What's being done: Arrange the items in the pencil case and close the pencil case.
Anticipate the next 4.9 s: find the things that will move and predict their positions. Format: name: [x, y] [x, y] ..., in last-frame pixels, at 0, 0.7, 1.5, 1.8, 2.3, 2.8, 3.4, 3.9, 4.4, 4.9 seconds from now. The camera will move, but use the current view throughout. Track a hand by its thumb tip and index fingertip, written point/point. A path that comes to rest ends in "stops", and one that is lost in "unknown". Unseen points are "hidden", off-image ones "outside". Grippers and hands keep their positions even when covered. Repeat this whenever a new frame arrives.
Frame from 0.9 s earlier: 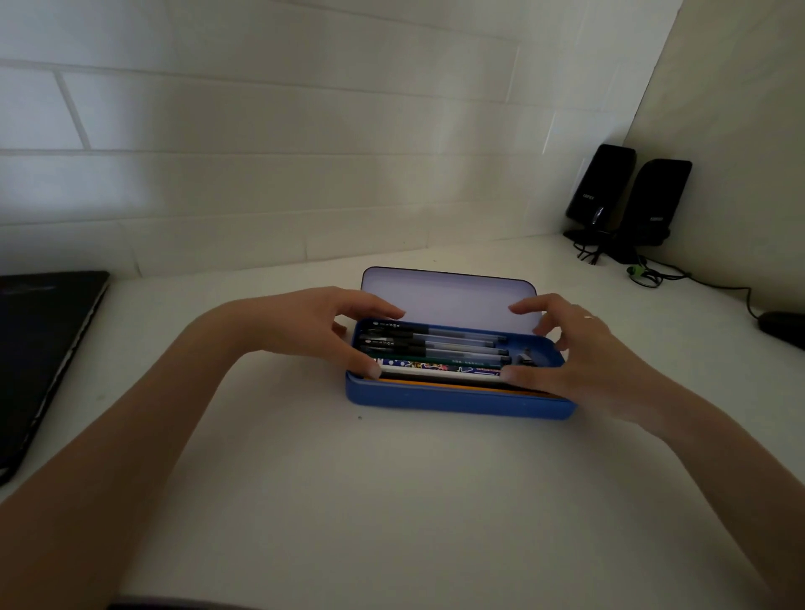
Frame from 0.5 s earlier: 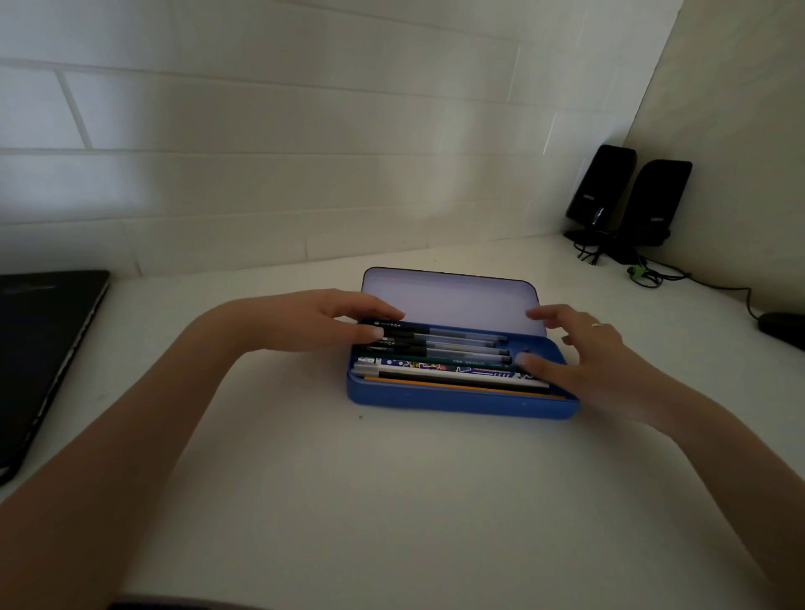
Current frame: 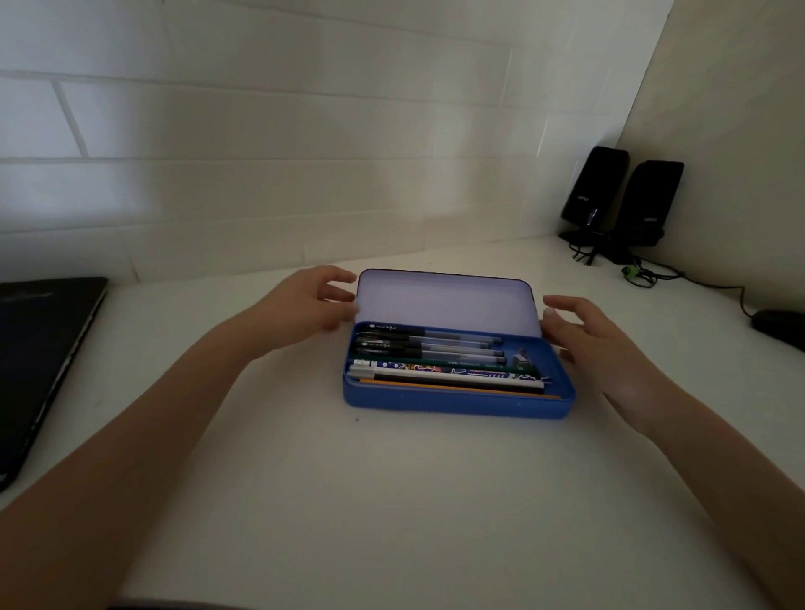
blue tin pencil case with printed lid: [454, 367] [454, 366] [458, 366] [458, 366] [456, 368] [454, 371] [461, 369] [455, 369] [334, 337] [206, 287]
left hand: [356, 310]/[362, 284] [356, 350]/[371, 283] [357, 346]/[380, 318] [339, 353]/[378, 319] [390, 367]/[411, 323] [457, 356]/[452, 311] [458, 336]/[452, 315] [485, 364]/[474, 314] [368, 369]/[357, 291] [217, 300]/[202, 256]
right hand: [541, 305]/[534, 295] [539, 321]/[540, 296] [585, 276]/[551, 280] [550, 289]/[527, 317] [504, 340]/[492, 328] [478, 342]/[462, 310] [548, 297]/[520, 289] [526, 319]/[511, 318] [347, 361]/[354, 290] [241, 296]/[218, 266]

